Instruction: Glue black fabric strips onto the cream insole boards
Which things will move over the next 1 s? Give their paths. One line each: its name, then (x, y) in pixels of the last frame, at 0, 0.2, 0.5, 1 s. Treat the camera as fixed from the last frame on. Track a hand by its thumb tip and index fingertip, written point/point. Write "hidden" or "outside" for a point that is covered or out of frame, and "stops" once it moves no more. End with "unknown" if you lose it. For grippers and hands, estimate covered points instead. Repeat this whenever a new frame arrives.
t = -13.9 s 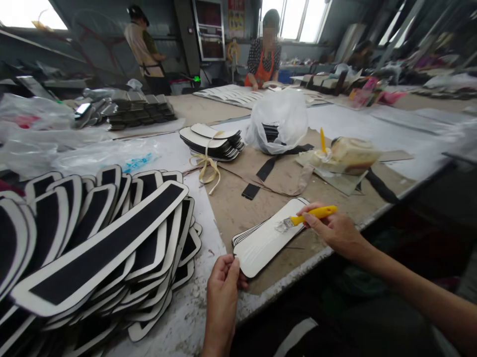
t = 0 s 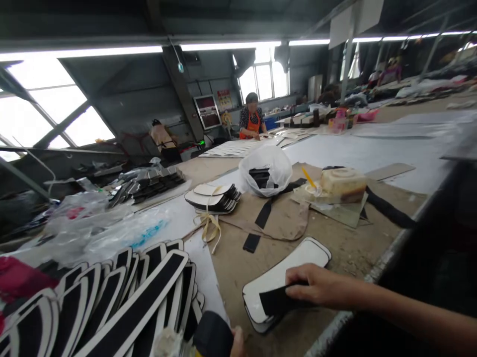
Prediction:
yellow-handled glue brush: hidden (201, 318) (211, 300) (218, 293)
black fabric strip: (287, 298) (297, 273) (281, 275) (276, 277)
bundle of black fabric strips: hidden (239, 337) (242, 328) (243, 316)
right hand: (290, 293)/(294, 298) (296, 273)/(305, 279) (277, 271)/(288, 279) (268, 273)/(275, 281)

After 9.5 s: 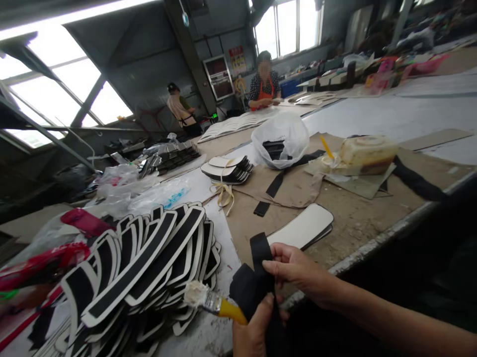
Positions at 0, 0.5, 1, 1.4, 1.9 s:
yellow-handled glue brush: (218, 305) (212, 316) (228, 306) (247, 247) (278, 253)
bundle of black fabric strips: (255, 296) (246, 300) (243, 299) (240, 298) (244, 331)
left hand: (270, 288)/(274, 296) (265, 295)/(266, 305) unknown
right hand: (261, 262)/(263, 262) (262, 260)/(267, 264) (235, 324)/(236, 319) (242, 254)/(242, 257) (286, 262)/(281, 252)

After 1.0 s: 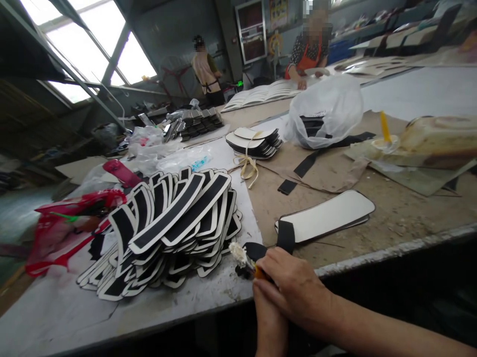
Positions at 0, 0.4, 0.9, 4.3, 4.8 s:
yellow-handled glue brush: (252, 267) (286, 218) (310, 231) (422, 161) (323, 209)
bundle of black fabric strips: (266, 264) (262, 263) (269, 290) hidden (271, 241)
right hand: (258, 283)/(259, 279) (282, 223)/(278, 226) (319, 241)/(315, 231) (401, 165)/(392, 165) (314, 204)/(315, 221)

